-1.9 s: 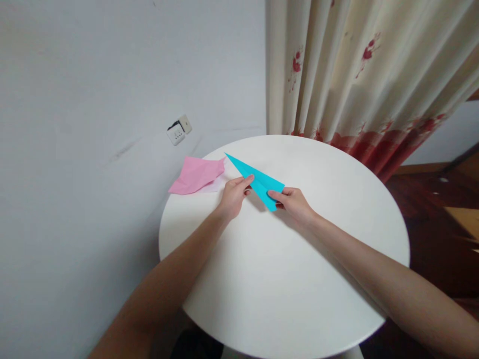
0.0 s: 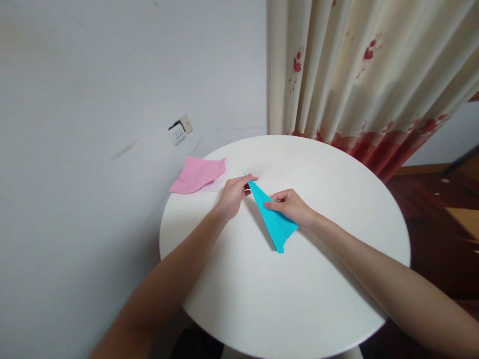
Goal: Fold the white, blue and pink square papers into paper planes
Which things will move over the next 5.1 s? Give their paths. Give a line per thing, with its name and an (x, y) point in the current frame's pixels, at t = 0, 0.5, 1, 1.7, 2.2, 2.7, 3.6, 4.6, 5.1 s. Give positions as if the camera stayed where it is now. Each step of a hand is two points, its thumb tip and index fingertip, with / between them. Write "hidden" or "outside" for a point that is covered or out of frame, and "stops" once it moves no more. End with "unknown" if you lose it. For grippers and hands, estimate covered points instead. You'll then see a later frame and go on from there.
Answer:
blue folded paper plane: (272, 218) (275, 216) (275, 214) (270, 218) (268, 218) (269, 222) (272, 219) (253, 195) (265, 205)
left hand: (255, 175)/(258, 180) (269, 187)/(269, 196) (264, 179)/(269, 188) (268, 183)/(273, 187) (268, 186)/(270, 188) (261, 180)/(264, 182) (268, 185)/(270, 191) (241, 167)/(242, 171) (257, 175)/(260, 181)
right hand: (264, 205)/(271, 210) (267, 195)/(272, 203) (268, 193)/(272, 200) (268, 194)/(271, 204) (263, 198)/(270, 208) (264, 201)/(272, 212) (264, 199)/(271, 208) (263, 211)/(268, 219) (276, 181)/(271, 197)

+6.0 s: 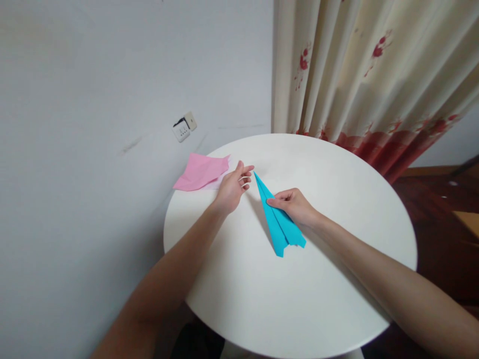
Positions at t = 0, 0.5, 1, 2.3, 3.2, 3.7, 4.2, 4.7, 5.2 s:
blue folded paper plane: (278, 221) (274, 212) (251, 187) (274, 218) (261, 205) (258, 201) (275, 215) (275, 221) (272, 222)
left hand: (245, 163)/(254, 170) (271, 185)/(272, 190) (239, 163)/(239, 165) (246, 166)/(252, 170) (256, 174)/(257, 178) (251, 171)/(252, 174) (268, 182)/(274, 185) (266, 183)/(273, 180) (269, 185)/(271, 185)
right hand: (266, 202)/(273, 210) (266, 197)/(272, 204) (266, 216)/(271, 220) (264, 205)/(270, 213) (266, 207)/(270, 218) (275, 194)/(271, 199) (270, 191)/(272, 201) (271, 193)/(272, 202) (267, 195)/(268, 203)

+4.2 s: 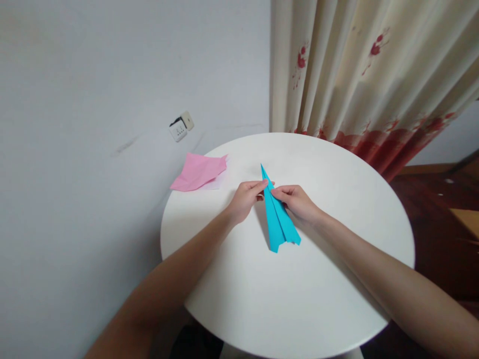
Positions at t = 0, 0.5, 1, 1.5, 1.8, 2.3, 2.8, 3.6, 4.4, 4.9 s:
blue folded paper plane: (276, 215) (277, 222) (273, 223) (281, 219) (281, 220) (280, 221) (281, 225) (280, 221) (275, 213) (271, 206)
left hand: (269, 182)/(275, 185) (267, 183)/(274, 180) (270, 185)/(272, 186) (269, 183)/(266, 186) (273, 185)/(273, 187) (267, 179)/(271, 183) (257, 172)/(259, 177) (275, 187)/(278, 194) (278, 188)/(274, 197) (270, 181)/(271, 188)
right hand: (271, 192)/(273, 201) (272, 193)/(274, 203) (268, 195)/(269, 204) (266, 196)/(265, 207) (267, 196)/(264, 205) (265, 198)/(262, 207) (263, 202)/(260, 211) (267, 195)/(262, 206) (265, 197)/(263, 208) (266, 203)/(265, 214)

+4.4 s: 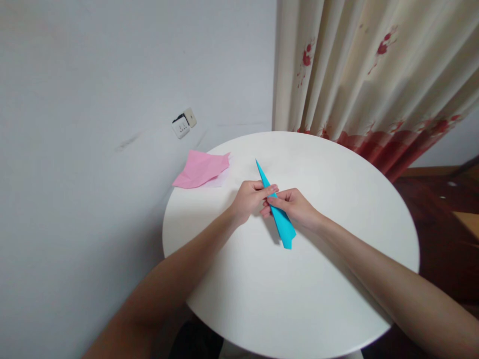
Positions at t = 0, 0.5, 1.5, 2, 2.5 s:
blue folded paper plane: (277, 212) (273, 205) (273, 202) (269, 199) (267, 197)
left hand: (280, 188)/(276, 196) (272, 181)/(273, 187) (278, 185)/(280, 191) stops
right hand: (267, 197)/(265, 207) (268, 202)/(267, 213) (270, 193)/(276, 208) (267, 199)/(268, 212) (267, 199)/(269, 214)

